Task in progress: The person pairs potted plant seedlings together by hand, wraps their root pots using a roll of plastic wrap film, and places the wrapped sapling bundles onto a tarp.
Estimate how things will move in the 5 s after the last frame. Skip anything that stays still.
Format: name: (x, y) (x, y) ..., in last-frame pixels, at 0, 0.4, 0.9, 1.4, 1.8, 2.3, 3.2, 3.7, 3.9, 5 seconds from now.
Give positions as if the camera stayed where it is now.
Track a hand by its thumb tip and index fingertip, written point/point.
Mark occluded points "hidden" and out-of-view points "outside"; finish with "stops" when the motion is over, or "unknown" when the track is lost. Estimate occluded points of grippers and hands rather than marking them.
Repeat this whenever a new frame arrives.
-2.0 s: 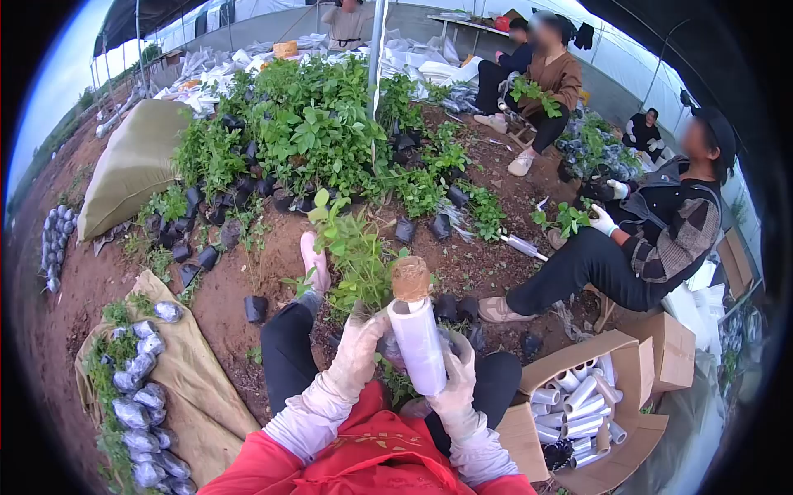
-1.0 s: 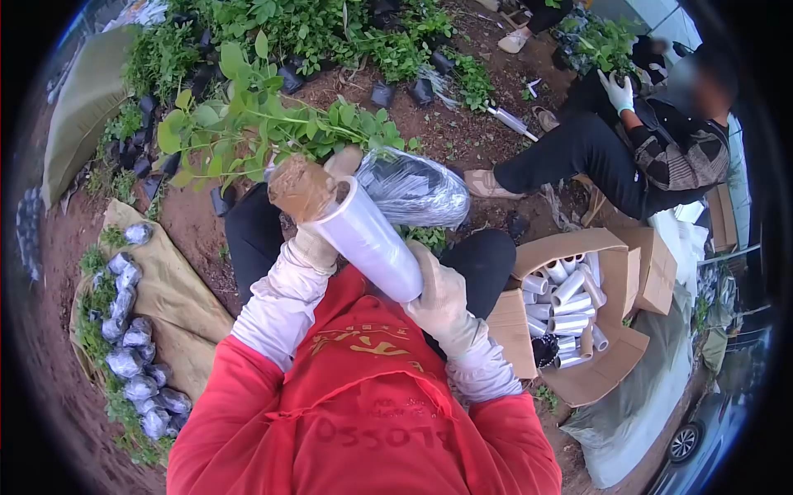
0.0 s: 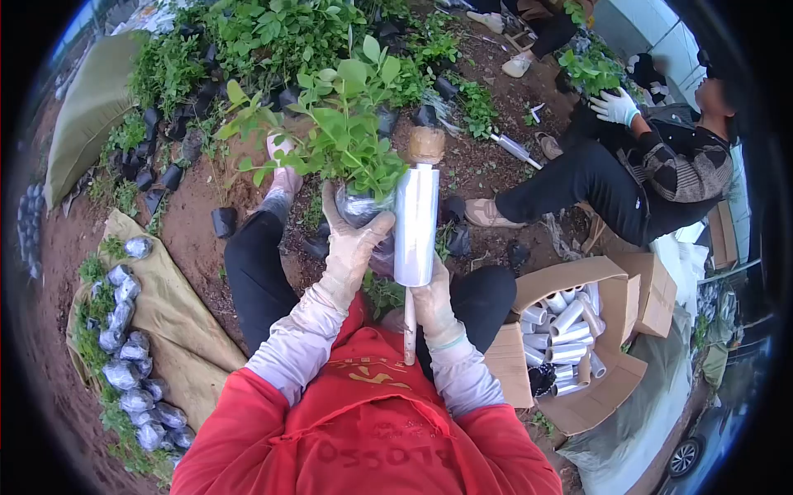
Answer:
plastic film roll on a stick handle: (416, 225) (408, 222) (485, 209) (434, 218) (393, 238) (444, 255) (426, 278) (428, 249) (416, 243) (371, 245)
film-wrapped seedling bundle: (367, 213) (344, 220) (390, 266) (376, 252) (350, 217) (350, 246) (323, 273) (273, 227) (204, 221) (122, 374)
left hand: (388, 221)/(332, 186) (381, 227)/(352, 202) (412, 256)/(389, 226) (371, 232)/(371, 201) (382, 238)/(374, 211) (363, 242)/(380, 241) (336, 268)/(350, 276) (239, 216)/(251, 194) (159, 231)/(160, 212) (225, 228)/(213, 213)
right hand: (409, 273)/(406, 242) (415, 259)/(402, 251) (484, 214)/(477, 207) (411, 257)/(411, 234) (389, 280)/(409, 244) (432, 289)/(426, 278) (422, 301)/(414, 299) (416, 273)/(409, 277) (407, 264)/(402, 272) (372, 265)/(368, 276)

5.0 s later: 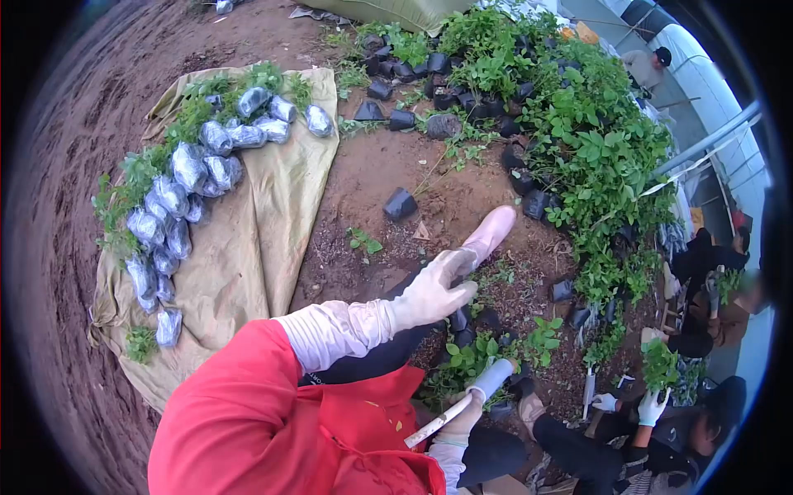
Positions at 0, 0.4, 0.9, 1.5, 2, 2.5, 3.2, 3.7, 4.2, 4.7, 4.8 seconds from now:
plastic film roll on a stick handle: (491, 380) (532, 376) (515, 385) (402, 347) (391, 349) stops
slender seedling in black pot: hidden hidden hidden hidden hidden (530, 361) (503, 314) (515, 298) (480, 377) (484, 375) (496, 369)
bushy seedling in black pot: hidden hidden hidden (523, 371) (523, 371) (516, 358) (505, 340) (520, 387) (464, 407) (466, 403) (467, 393)
left hand: (471, 287)/(470, 257) (523, 374)/(530, 359) (518, 382)/(523, 379) (469, 330)/(473, 325) (491, 334)/(488, 332) (515, 369)/(532, 334) (516, 315)/(506, 299) (524, 303)/(517, 285) (483, 389)/(493, 359) (492, 381)/(496, 354) (504, 374)/(503, 355)
right hand: (478, 393)/(466, 395) (519, 413)/(509, 396) (521, 429)/(507, 409) (419, 370)/(423, 369) (506, 363)/(518, 362) (558, 352)/(543, 351) (497, 335)/(492, 314) (526, 357)/(534, 351) (503, 402)/(483, 390) (483, 408)/(494, 385) (491, 395)/(498, 380)

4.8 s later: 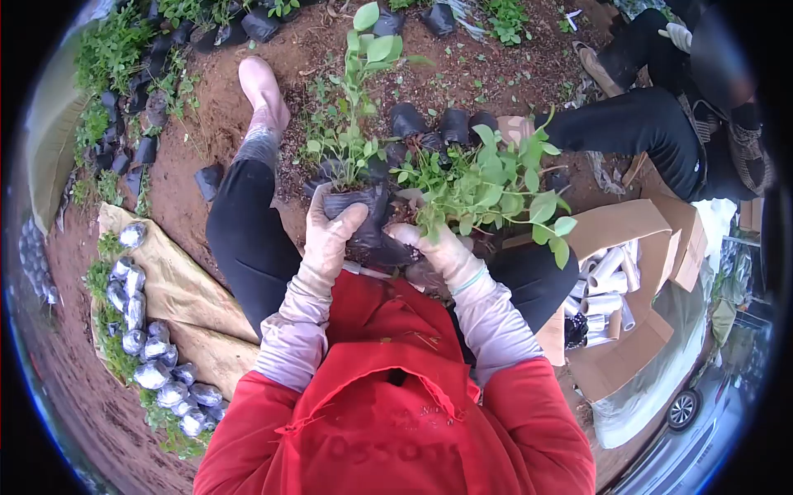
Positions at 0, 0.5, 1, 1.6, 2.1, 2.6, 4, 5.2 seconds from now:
slender seedling in black pot: (354, 210) (358, 103) (353, 114) (348, 126) stops
bushy seedling in black pot: (390, 241) (432, 237) (437, 188) (515, 175) (428, 189) (416, 280) (462, 144) (462, 144)
leafy seedling in black pot: (455, 126) (455, 126) (455, 126) (457, 117) (386, 147) (375, 276) (388, 144) (409, 281)
left hand: (360, 211)/(346, 185) (372, 105)/(342, 94) (370, 119)/(355, 94) (446, 120)/(462, 109) (383, 137)/(381, 128) (367, 268)/(384, 244) (375, 131)/(384, 138) (397, 344)/(382, 282)
right hand: (392, 233)/(392, 200) (442, 204)/(436, 194) (451, 167)/(448, 149) (535, 151)/(525, 146) (454, 147)/(439, 153) (427, 304)/(431, 242) (409, 129)/(424, 111) (400, 295)/(414, 248)

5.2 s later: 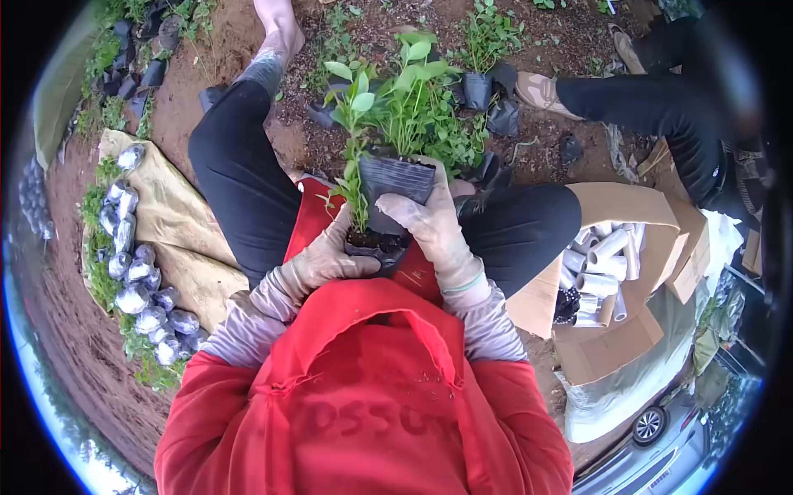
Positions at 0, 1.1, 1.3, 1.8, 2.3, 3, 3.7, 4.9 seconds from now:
plastic film roll on a stick handle: (321, 189) (321, 189) (321, 189) (333, 193) (386, 50) (367, 99) (319, 176) (518, 25)
leafy seedling in black pot: (396, 192) (370, 153) (254, 40) (239, 27) (249, 34) (251, 45) (266, 22) (344, 57)
tall seedling in black pot: (375, 251) (361, 214) (275, 83) (271, 60) (276, 77) (302, 143) (293, 179) (330, 195)
left hand: (374, 265)/(369, 197) (370, 179)/(358, 133) (264, 50)/(265, 39) (241, 32)/(253, 29) (259, 48)/(248, 33) (285, 82)/(266, 32) (276, 80)/(252, 8) (332, 142)/(309, 27)
right hand: (384, 202)/(408, 159) (423, 142)/(412, 115) (362, 136)/(366, 126) (349, 194)/(354, 182) (387, 105)/(394, 78) (363, 190)/(401, 132) (369, 198)/(373, 160) (499, 124)/(489, 91)

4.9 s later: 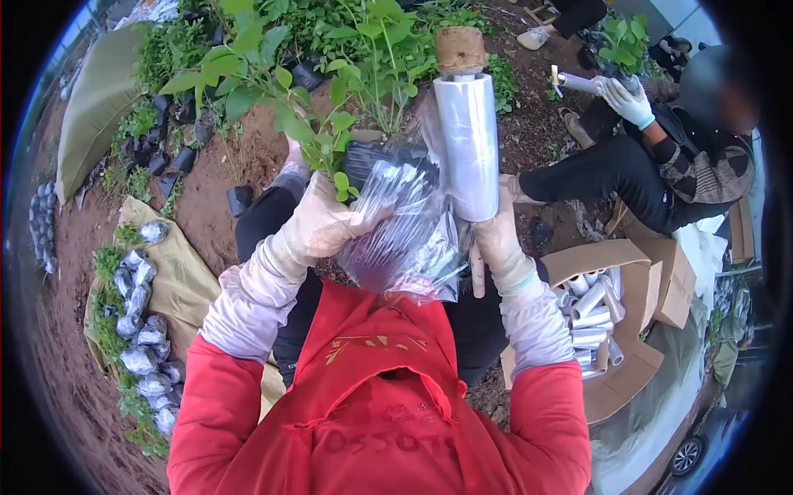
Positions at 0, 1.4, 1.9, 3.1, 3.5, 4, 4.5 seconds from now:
plastic film roll on a stick handle: (467, 148) hidden (437, 174) (434, 217) (380, 243) (434, 175) (476, 182)
leafy seedling in black pot: (390, 173) (412, 195) (392, 203) (389, 177) (407, 174) (403, 220) (410, 170)
tall seedling in black pot: (382, 241) (398, 235) (384, 239) (402, 221) (405, 207) (398, 246) (404, 201)
left hand: (385, 213)/(372, 156) (390, 196)/(402, 166) (359, 197)/(377, 162) (355, 146)/(384, 139) (372, 132)/(388, 126) (365, 179)/(384, 170) (349, 162)/(388, 147)
right hand: (462, 203)/(457, 189) (421, 251)/(427, 234) (448, 225)/(433, 202) (434, 261)/(454, 229) (413, 269)/(419, 250) (439, 216)/(429, 211) (448, 236)/(450, 208)

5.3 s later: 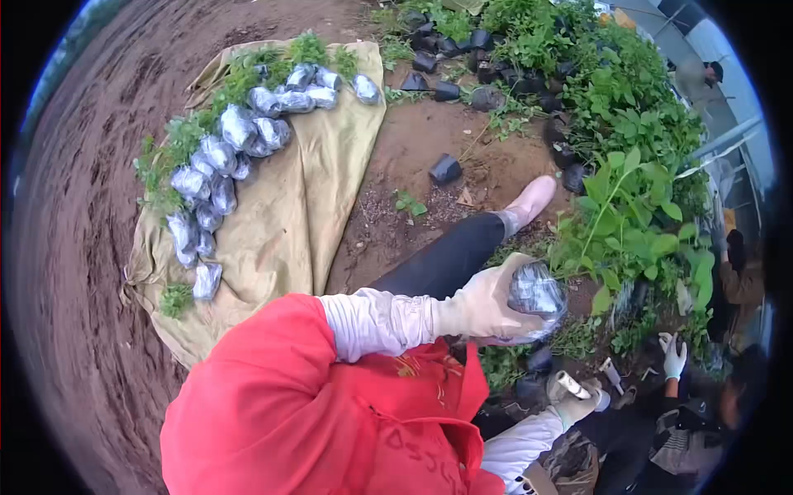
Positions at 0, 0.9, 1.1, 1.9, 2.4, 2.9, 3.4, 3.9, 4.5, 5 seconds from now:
plastic film roll on a stick handle: (595, 398) (545, 324) (542, 303) (451, 316) (430, 308) (430, 308) (430, 308) (430, 308) (430, 308) hidden
slender seedling in black pot: hidden hidden hidden (521, 280) (504, 282) (514, 261) (523, 285) (535, 297) (534, 297) (494, 351)
leafy seedling in black pot: (533, 295) (267, 102) stops
tall seedling in black pot: (527, 316) (267, 102) stops
sparse seedling in black pot: hidden hidden hidden (507, 310) (507, 310) (538, 337) (453, 330) (453, 333) (453, 333) hidden
broad-leaved seedling in black pot: hidden hidden hidden (543, 315) (543, 315) (543, 315) (543, 315) (542, 314) (604, 373) (514, 365)
left hand: (531, 327)/(531, 264) (454, 121)/(448, 115) (538, 290)/(541, 289) (499, 278)/(500, 270) (494, 288)/(507, 286) (519, 263)/(516, 253) (525, 284)/(520, 274) (536, 301)/(533, 290) (538, 300)/(534, 287) (502, 352)/(509, 330)
right hand: (590, 386)/(590, 381) (526, 343)/(523, 334) (526, 332)/(518, 317) (458, 329)/(464, 328) (515, 311)/(509, 316) (548, 341)/(545, 339) (471, 334)/(470, 334) (541, 318)/(541, 302) (617, 366)/(613, 380) (548, 367)/(536, 341)

